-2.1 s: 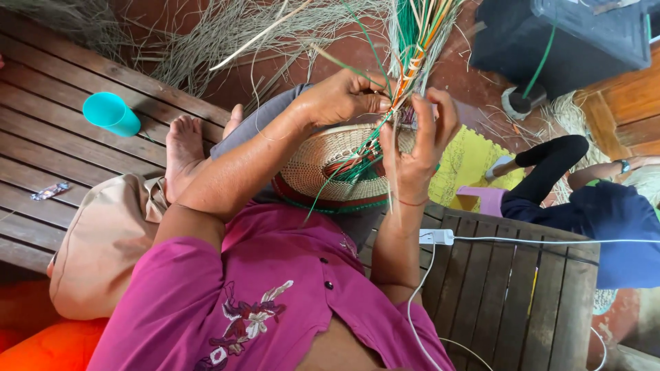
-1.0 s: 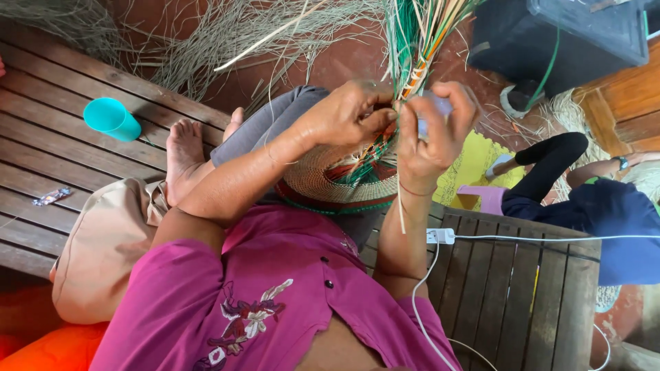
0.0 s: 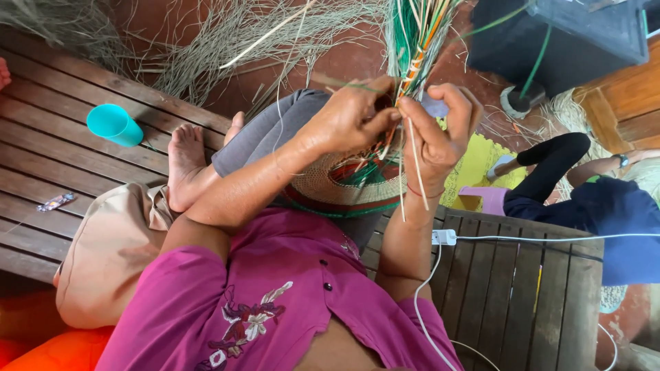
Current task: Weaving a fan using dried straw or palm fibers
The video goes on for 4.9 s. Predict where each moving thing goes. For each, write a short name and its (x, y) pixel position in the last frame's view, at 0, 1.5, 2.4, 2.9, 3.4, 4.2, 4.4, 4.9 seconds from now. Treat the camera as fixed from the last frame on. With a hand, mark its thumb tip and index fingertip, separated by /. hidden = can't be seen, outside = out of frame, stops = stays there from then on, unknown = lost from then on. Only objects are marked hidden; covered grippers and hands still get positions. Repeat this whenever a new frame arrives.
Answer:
woven straw fan with loose handle fibers: (359, 170) (363, 180) (361, 183) (360, 183) (362, 182) (368, 186) (366, 187) (363, 191)
left hand: (399, 117)/(392, 102) (380, 133)/(388, 129) (390, 132)/(383, 129) (384, 128)/(387, 129) (388, 125)/(389, 126) (391, 122)/(388, 132) (389, 125)/(382, 131) (385, 133)/(375, 138)
right hand: (398, 106)/(395, 100) (410, 112)/(418, 103) (376, 144)/(370, 137) (371, 139)/(371, 129) (372, 136)/(366, 133) (407, 121)/(409, 109) (386, 133)/(384, 128) (387, 160)/(379, 149)

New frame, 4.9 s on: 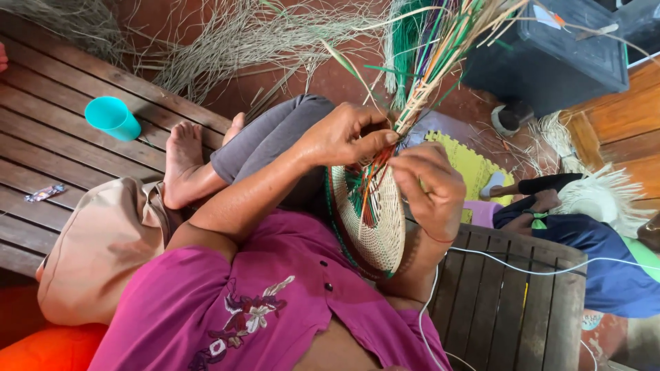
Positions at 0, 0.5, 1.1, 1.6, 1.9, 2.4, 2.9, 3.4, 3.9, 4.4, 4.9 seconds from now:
woven straw fan with loose handle fibers: (369, 196) (366, 196) (366, 195) (368, 170) (368, 174) (364, 174) (363, 172) (367, 170) (368, 173) (359, 171) (356, 175)
left hand: (393, 142)/(383, 146) (387, 133)/(371, 147) (389, 139)/(377, 144) (385, 100)/(378, 114) (393, 113)/(384, 124) (392, 111)/(388, 121) (389, 112)/(390, 116) (404, 102)/(401, 107) (394, 121)/(402, 111) (389, 111)/(384, 114) (389, 119)/(378, 125)
right hand: (394, 167)/(387, 156) (384, 148)/(402, 138) (399, 138)/(396, 133) (423, 121)/(424, 111) (389, 118)/(412, 96) (385, 117)/(397, 103) (388, 128)/(382, 123) (431, 105)/(432, 93) (425, 123)/(427, 120) (406, 106)/(421, 95) (381, 124)/(392, 103)

